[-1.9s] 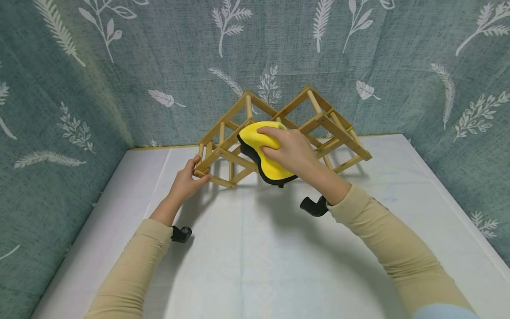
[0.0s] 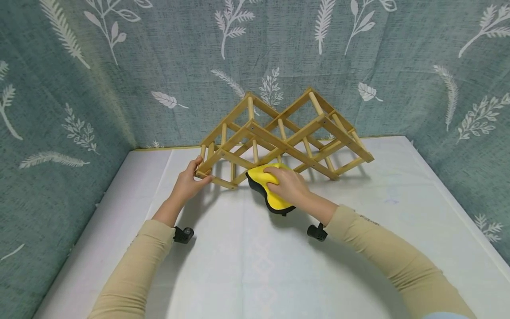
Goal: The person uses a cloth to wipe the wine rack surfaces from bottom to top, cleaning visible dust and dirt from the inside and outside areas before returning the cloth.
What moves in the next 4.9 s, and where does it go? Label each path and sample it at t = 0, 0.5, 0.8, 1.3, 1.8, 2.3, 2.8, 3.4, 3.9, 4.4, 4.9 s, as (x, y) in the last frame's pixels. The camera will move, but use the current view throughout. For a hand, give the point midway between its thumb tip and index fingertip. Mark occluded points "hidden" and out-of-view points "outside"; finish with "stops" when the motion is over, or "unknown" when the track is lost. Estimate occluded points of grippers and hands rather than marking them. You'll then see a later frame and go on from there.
yellow cloth with black edging: (270, 187) (251, 180) (241, 174) (247, 172) (299, 203) (289, 194) (257, 183) (238, 169) (263, 196) (249, 199) (238, 198)
right hand: (259, 177) (240, 168) (231, 162) (241, 162) (285, 193) (275, 185) (244, 171) (231, 162) (250, 192) (236, 195) (223, 192)

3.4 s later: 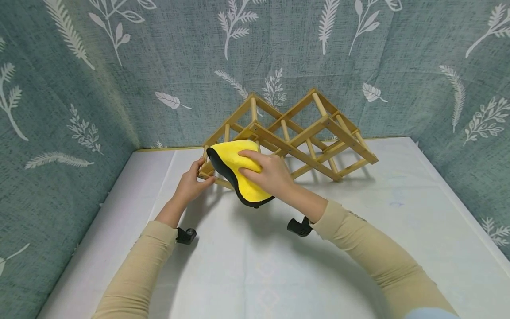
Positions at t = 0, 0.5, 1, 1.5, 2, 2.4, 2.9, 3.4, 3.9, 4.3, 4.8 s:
yellow cloth with black edging: (241, 170) (266, 198) (252, 200) (240, 199) (238, 200) (234, 202) (224, 203) (240, 201) (269, 199) (305, 200) (364, 189)
right hand: (234, 163) (252, 193) (238, 196) (225, 193) (224, 196) (220, 199) (212, 202) (229, 197) (259, 193) (295, 191) (354, 179)

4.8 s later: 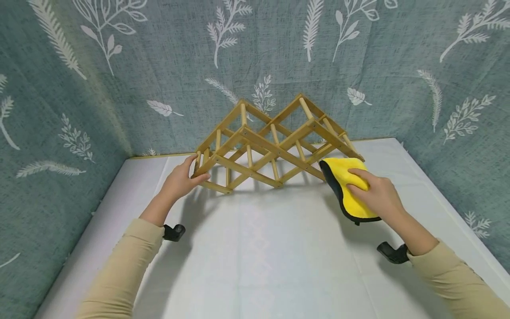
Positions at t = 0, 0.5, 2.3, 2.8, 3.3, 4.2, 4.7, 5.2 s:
wooden lattice wine rack: (277, 148) (277, 148) (282, 178) (282, 178) (288, 190) (283, 189) (282, 182) (278, 171)
yellow cloth with black edging: (351, 188) (390, 183) (402, 198) (400, 199) (398, 200) (396, 204) stops
left hand: (198, 163) (236, 126) (247, 131) (283, 161) (268, 172) (254, 192) (243, 176) (215, 146)
right hand: (341, 179) (381, 170) (391, 185) (389, 185) (389, 187) (385, 190) (384, 192) (381, 193)

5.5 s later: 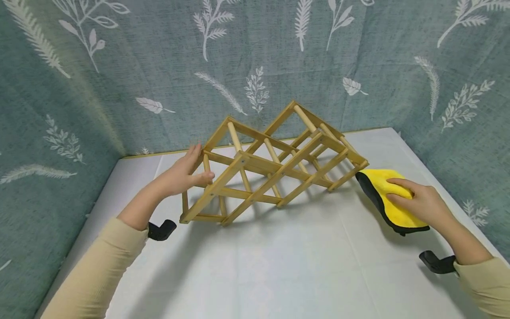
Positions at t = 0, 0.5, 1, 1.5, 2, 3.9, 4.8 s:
wooden lattice wine rack: (272, 166) (273, 163) (277, 152) (280, 151) (280, 151) (279, 144) (278, 145)
yellow cloth with black edging: (392, 200) (384, 200) (356, 206) (348, 201) (348, 199) (387, 172) (364, 186)
left hand: (202, 156) (206, 182) (210, 162) (209, 165) (196, 176) (199, 169) (196, 166)
right hand: (379, 187) (372, 187) (343, 197) (334, 191) (333, 189) (371, 159) (350, 176)

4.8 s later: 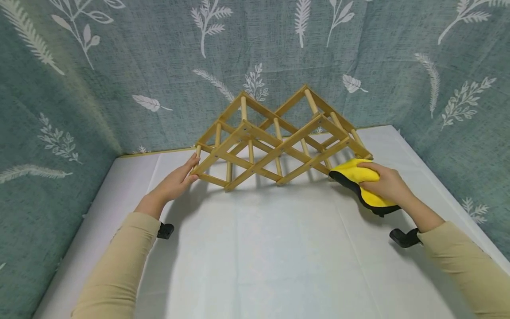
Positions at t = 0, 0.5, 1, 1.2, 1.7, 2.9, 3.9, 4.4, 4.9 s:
yellow cloth with black edging: (364, 184) (374, 181) (299, 198) (286, 200) (307, 188) (314, 193) (315, 185) (352, 166) (323, 186)
right hand: (351, 174) (360, 169) (286, 190) (273, 191) (295, 177) (300, 183) (301, 175) (338, 153) (309, 176)

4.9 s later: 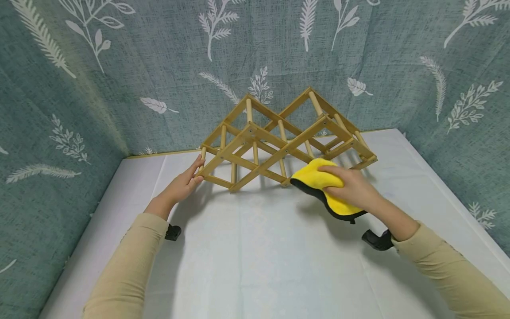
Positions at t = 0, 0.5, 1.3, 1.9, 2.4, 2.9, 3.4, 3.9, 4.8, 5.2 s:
yellow cloth with black edging: (328, 188) (253, 209) (257, 194) (301, 169) (332, 151) (302, 179) (250, 204) (247, 204) (298, 172) (323, 156)
right hand: (313, 178) (239, 201) (245, 184) (290, 156) (321, 136) (289, 166) (236, 195) (233, 193) (285, 158) (310, 140)

